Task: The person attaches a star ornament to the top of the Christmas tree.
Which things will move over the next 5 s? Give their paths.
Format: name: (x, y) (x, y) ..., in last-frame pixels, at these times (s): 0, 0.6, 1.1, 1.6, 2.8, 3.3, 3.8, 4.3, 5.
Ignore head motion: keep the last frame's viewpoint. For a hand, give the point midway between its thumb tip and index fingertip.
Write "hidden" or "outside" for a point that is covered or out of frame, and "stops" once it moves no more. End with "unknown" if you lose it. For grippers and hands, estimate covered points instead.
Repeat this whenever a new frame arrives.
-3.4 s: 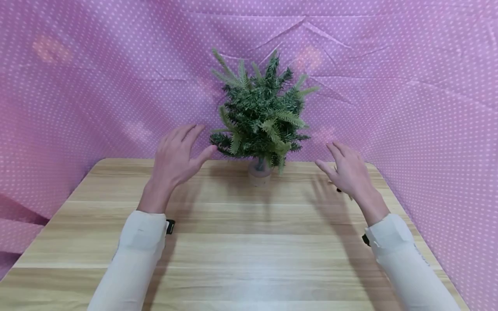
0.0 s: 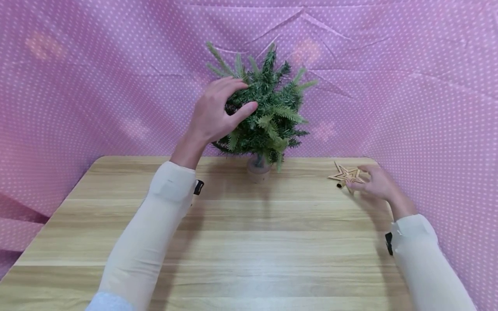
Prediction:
gold star tree topper: (346, 176) (347, 177) (348, 177) (349, 176) (348, 164) (346, 159) (344, 150) (342, 144) (342, 134)
left hand: (248, 95) (258, 96) (258, 99) stops
right hand: (349, 176) (349, 179) (351, 185) (353, 189) (352, 176) (350, 171) (349, 163) (346, 158) (345, 149)

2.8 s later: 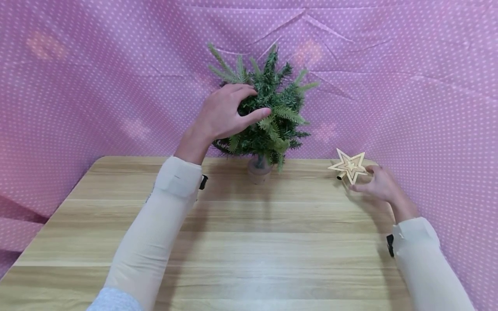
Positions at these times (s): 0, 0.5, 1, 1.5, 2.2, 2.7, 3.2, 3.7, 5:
gold star tree topper: (349, 165) (347, 160) (345, 152) (343, 145) (343, 135) (341, 127) (337, 121) (334, 113) (332, 89)
right hand: (353, 177) (351, 172) (350, 165) (347, 160) (346, 151) (344, 145) (339, 140) (337, 132) (332, 111)

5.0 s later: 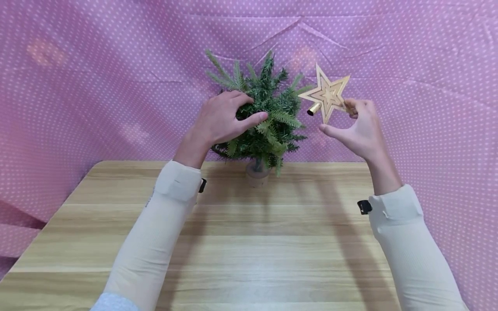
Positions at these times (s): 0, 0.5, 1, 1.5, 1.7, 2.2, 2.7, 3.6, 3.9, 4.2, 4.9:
gold star tree topper: (327, 93) (324, 86) (321, 74) (317, 67) (315, 65) (308, 59) (305, 55) (299, 43) (296, 40) (295, 42) (293, 37)
right hand: (328, 115) (325, 107) (321, 97) (316, 88) (313, 88) (307, 80) (304, 77) (297, 63) (295, 62) (293, 65) (294, 60)

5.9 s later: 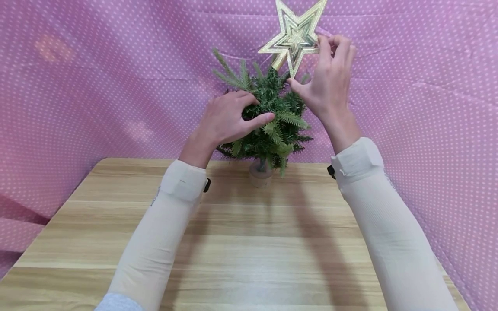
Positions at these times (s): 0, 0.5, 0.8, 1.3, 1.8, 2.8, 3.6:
gold star tree topper: (295, 38) (294, 38) (292, 41) (289, 42) (283, 40) stops

